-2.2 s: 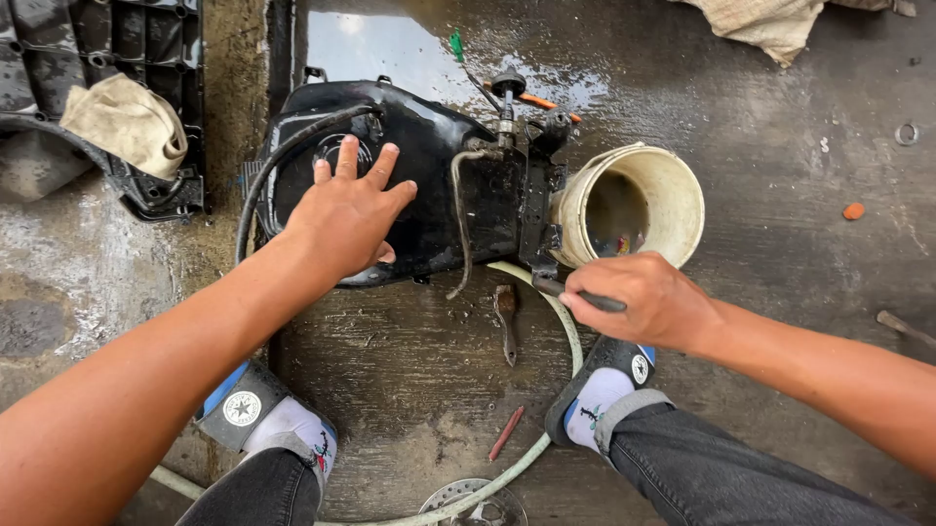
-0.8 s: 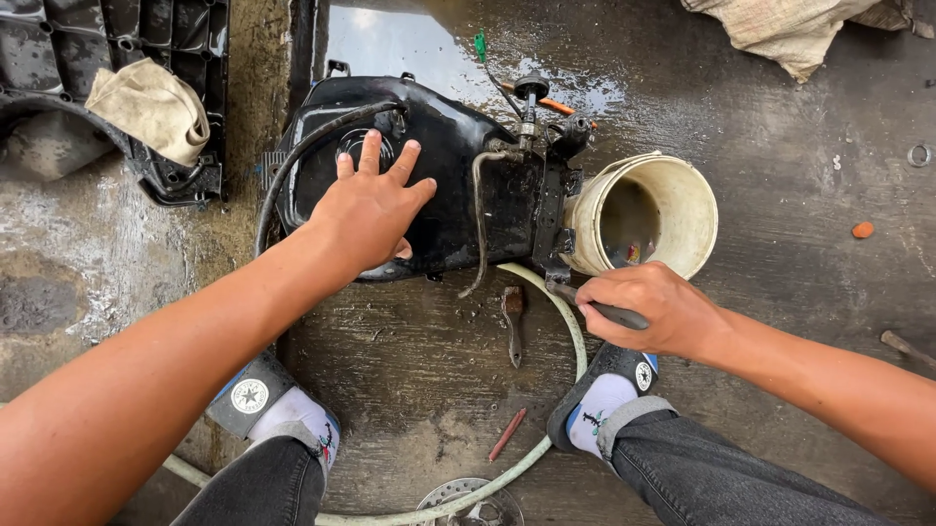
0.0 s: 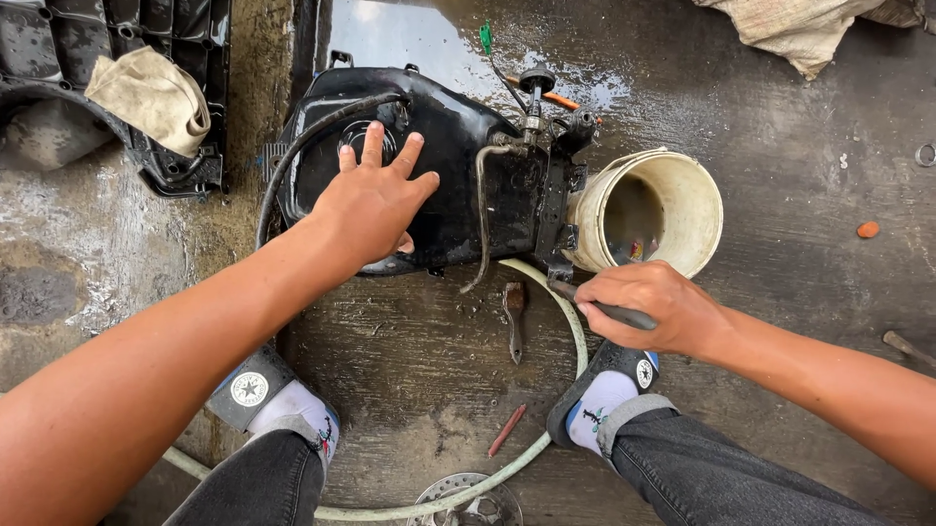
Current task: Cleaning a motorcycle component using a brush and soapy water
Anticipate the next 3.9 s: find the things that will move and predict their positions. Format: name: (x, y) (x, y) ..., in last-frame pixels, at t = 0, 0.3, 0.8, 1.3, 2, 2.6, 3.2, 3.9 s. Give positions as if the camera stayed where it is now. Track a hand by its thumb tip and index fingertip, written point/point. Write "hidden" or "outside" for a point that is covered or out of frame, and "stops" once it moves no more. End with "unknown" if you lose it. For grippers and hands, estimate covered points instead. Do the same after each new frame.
dark narrow paintbrush: (600, 305) (606, 294) (610, 293) (625, 260) (603, 304) (632, 278) (632, 316) (633, 284)
right hand: (588, 301)/(585, 307) (596, 293)/(591, 298) (599, 292)/(596, 298) (611, 262)/(614, 270) (590, 303)/(584, 313) (619, 276)/(613, 282) (614, 310)/(606, 316) (621, 284)/(610, 288)

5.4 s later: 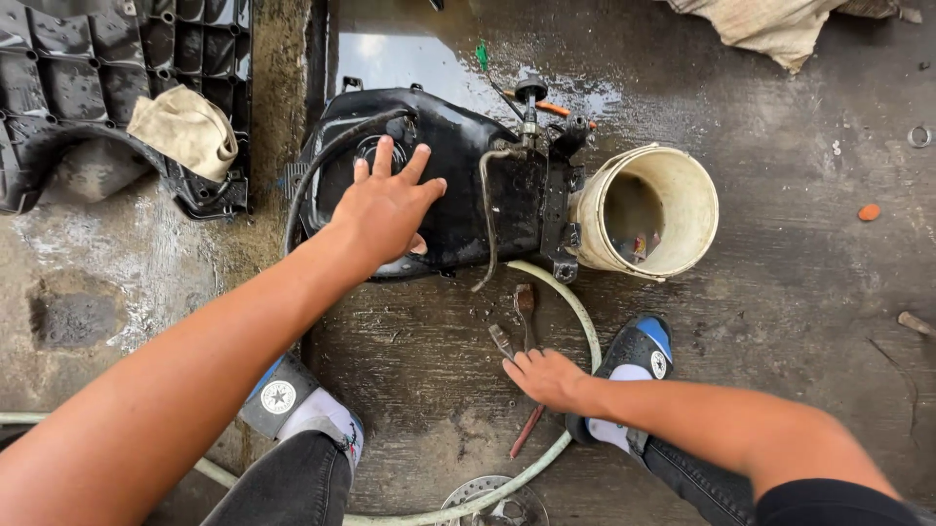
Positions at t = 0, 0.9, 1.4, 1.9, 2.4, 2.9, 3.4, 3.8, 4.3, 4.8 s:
orange toothbrush: (551, 108) (584, 86) (735, 29) (691, 220) (669, 201) (519, 185) (499, 209) (508, 170) (500, 226) (501, 240)
black motorcycle fuel tank: (440, 184) (468, 179) (438, 182) (438, 182) (427, 183) (422, 176) stops
left hand: (415, 248)/(437, 182) (438, 250)/(432, 170) (413, 243)/(415, 157) (376, 246)/(385, 163) (363, 260)/(378, 152) (371, 259)/(371, 151) (372, 259)/(372, 152) stops
right hand: (530, 376)/(508, 359) (609, 103)/(608, 93) (773, 27)/(780, 39) (724, 206)/(726, 207) (714, 192)/(713, 203) (553, 189)/(541, 202) (530, 209)/(523, 221) (541, 174)/(540, 195) (530, 218)/(523, 227) (535, 226)/(537, 233)

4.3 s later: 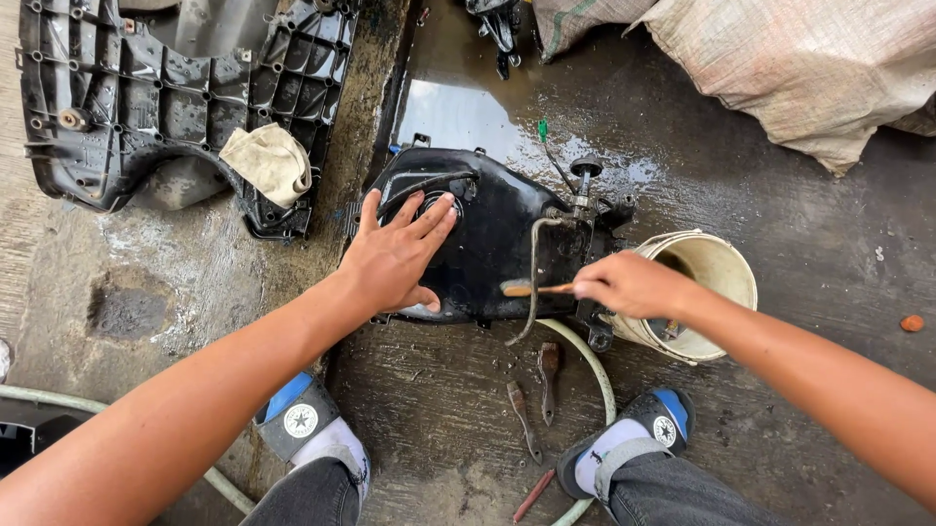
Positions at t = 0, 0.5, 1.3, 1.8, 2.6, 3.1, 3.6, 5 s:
orange toothbrush: (551, 289) (554, 303) (537, 293) (566, 290) (571, 234) (595, 228) (608, 221) (642, 205)
left hand: (431, 306)/(446, 212) (430, 311)/(444, 216) (430, 313)/(445, 219) (453, 322)/(452, 214) stops
right hand: (581, 285)/(571, 292) (585, 293)/(585, 300) (567, 293)/(565, 307) (596, 281)/(606, 297) (600, 243)/(620, 265) (621, 242)/(628, 262) (630, 236)/(643, 257) (675, 193)/(702, 209)

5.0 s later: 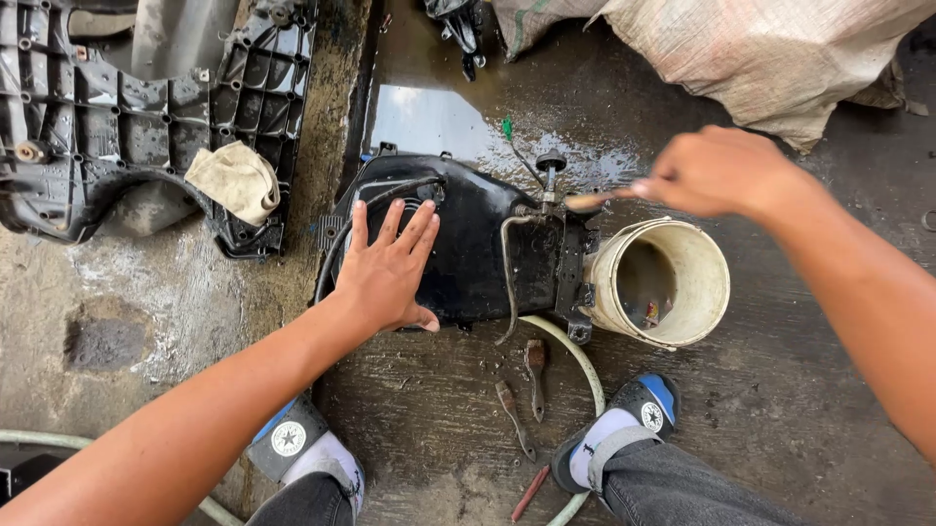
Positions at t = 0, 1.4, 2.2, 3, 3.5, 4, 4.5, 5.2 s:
orange toothbrush: (608, 196) (601, 167) (603, 160) (592, 143) (589, 150) (563, 142) (550, 140) (552, 141)
right hand: (639, 182)/(667, 196) (643, 175)/(637, 169) (643, 174)/(637, 164) (630, 152)/(624, 143) (631, 144)/(627, 148) (606, 132)/(600, 136) (588, 119)/(596, 135) (581, 129)/(592, 139)

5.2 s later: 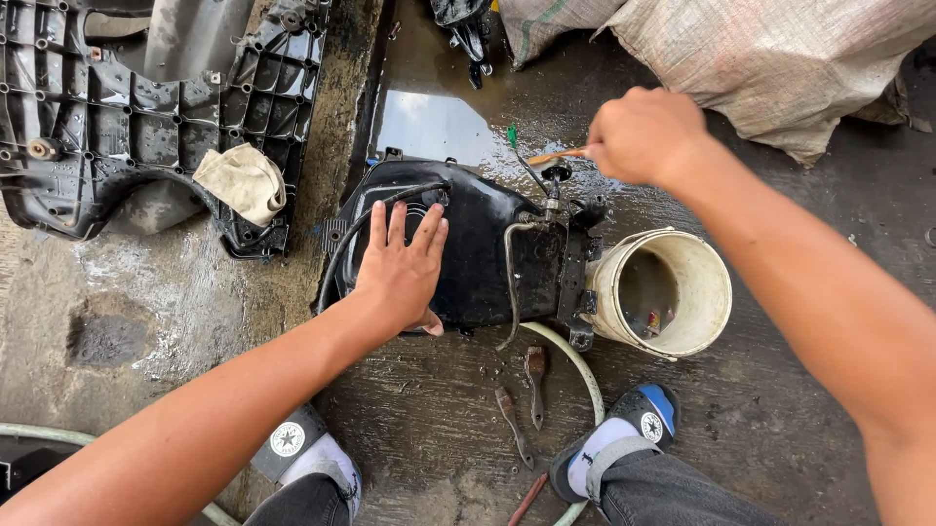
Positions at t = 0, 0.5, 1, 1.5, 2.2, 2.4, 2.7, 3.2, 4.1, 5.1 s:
orange toothbrush: (566, 153) (608, 189) (659, 309) (626, 254) (573, 232) (575, 233) (555, 226) (556, 227) (582, 219) (554, 252)
left hand: (439, 331)/(439, 221) (439, 335)/(443, 223) (442, 335)/(446, 223) (439, 335)/(442, 224) (423, 328)/(432, 224) stops
right hand: (596, 142)/(606, 153) (641, 210)/(635, 202) (670, 304)/(667, 293) (671, 258)/(656, 256) (603, 237)/(606, 229) (607, 236)/(610, 232) (581, 235)/(582, 231) (585, 233)/(587, 232) (608, 229)/(612, 229) (578, 262)/(582, 261)

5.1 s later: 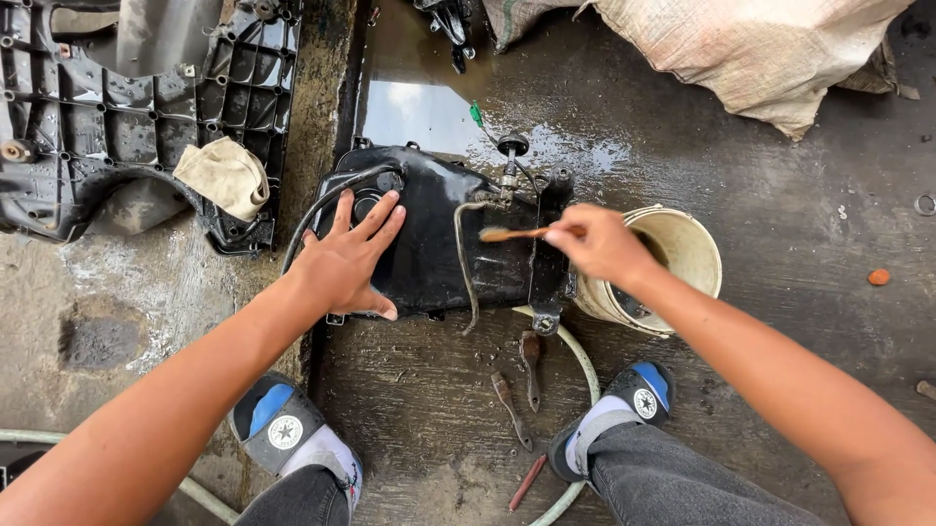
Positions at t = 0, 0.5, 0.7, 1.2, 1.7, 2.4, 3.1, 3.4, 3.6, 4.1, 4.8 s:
orange toothbrush: (528, 232) (539, 231) (543, 222) (533, 241) (552, 217) (538, 234) (520, 266) (526, 264) (500, 259) (544, 261) (646, 283)
left hand: (395, 316)/(399, 213) (392, 315)/(394, 211) (391, 314)/(393, 212) (392, 316)/(393, 212) (389, 317)/(395, 209) (390, 317)/(392, 215) (392, 319)/(395, 215) (391, 321)/(393, 215) (393, 319)/(396, 214) (390, 325)/(458, 237) (387, 318)/(459, 244)
right hand: (552, 241)/(557, 239) (565, 236)/(569, 243) (569, 227)/(576, 224) (558, 240)/(563, 235) (561, 189)/(572, 184) (550, 210)/(556, 197) (527, 247)/(539, 235) (534, 244)/(549, 235) (512, 241)/(526, 235) (556, 245)/(574, 236) (664, 279)/(663, 278)

